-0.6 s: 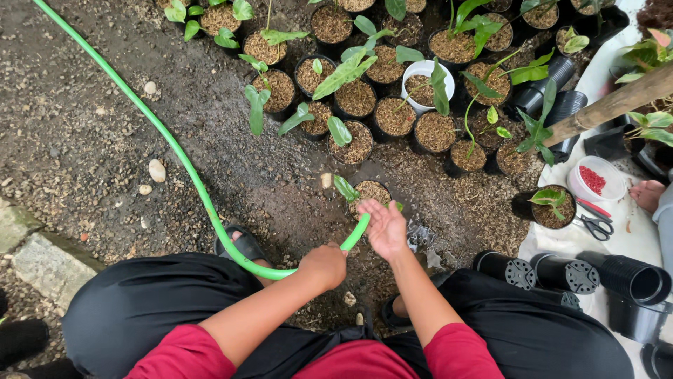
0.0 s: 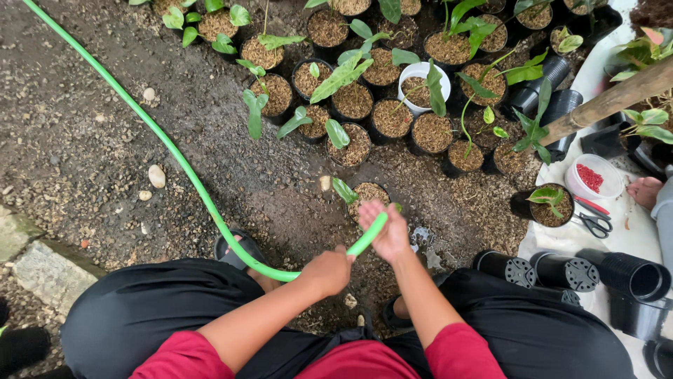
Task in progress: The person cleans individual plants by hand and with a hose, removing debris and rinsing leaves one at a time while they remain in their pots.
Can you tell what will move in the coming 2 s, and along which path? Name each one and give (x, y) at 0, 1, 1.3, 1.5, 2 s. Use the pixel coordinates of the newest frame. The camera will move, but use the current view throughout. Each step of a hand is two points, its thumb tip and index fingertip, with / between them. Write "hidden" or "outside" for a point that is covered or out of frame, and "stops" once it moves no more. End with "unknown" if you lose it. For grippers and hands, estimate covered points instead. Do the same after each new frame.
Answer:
green garden hose: (200, 189) (211, 175) (214, 175) (212, 173) (219, 173)
left hand: (352, 257)/(338, 261) (348, 194)/(367, 195) (353, 201)/(356, 200) (360, 214)/(359, 215) (366, 221)/(362, 211)
right hand: (392, 204)/(371, 199) (359, 235)/(349, 243) (362, 239)/(350, 245) (359, 240)/(348, 245) (372, 236)/(370, 236)

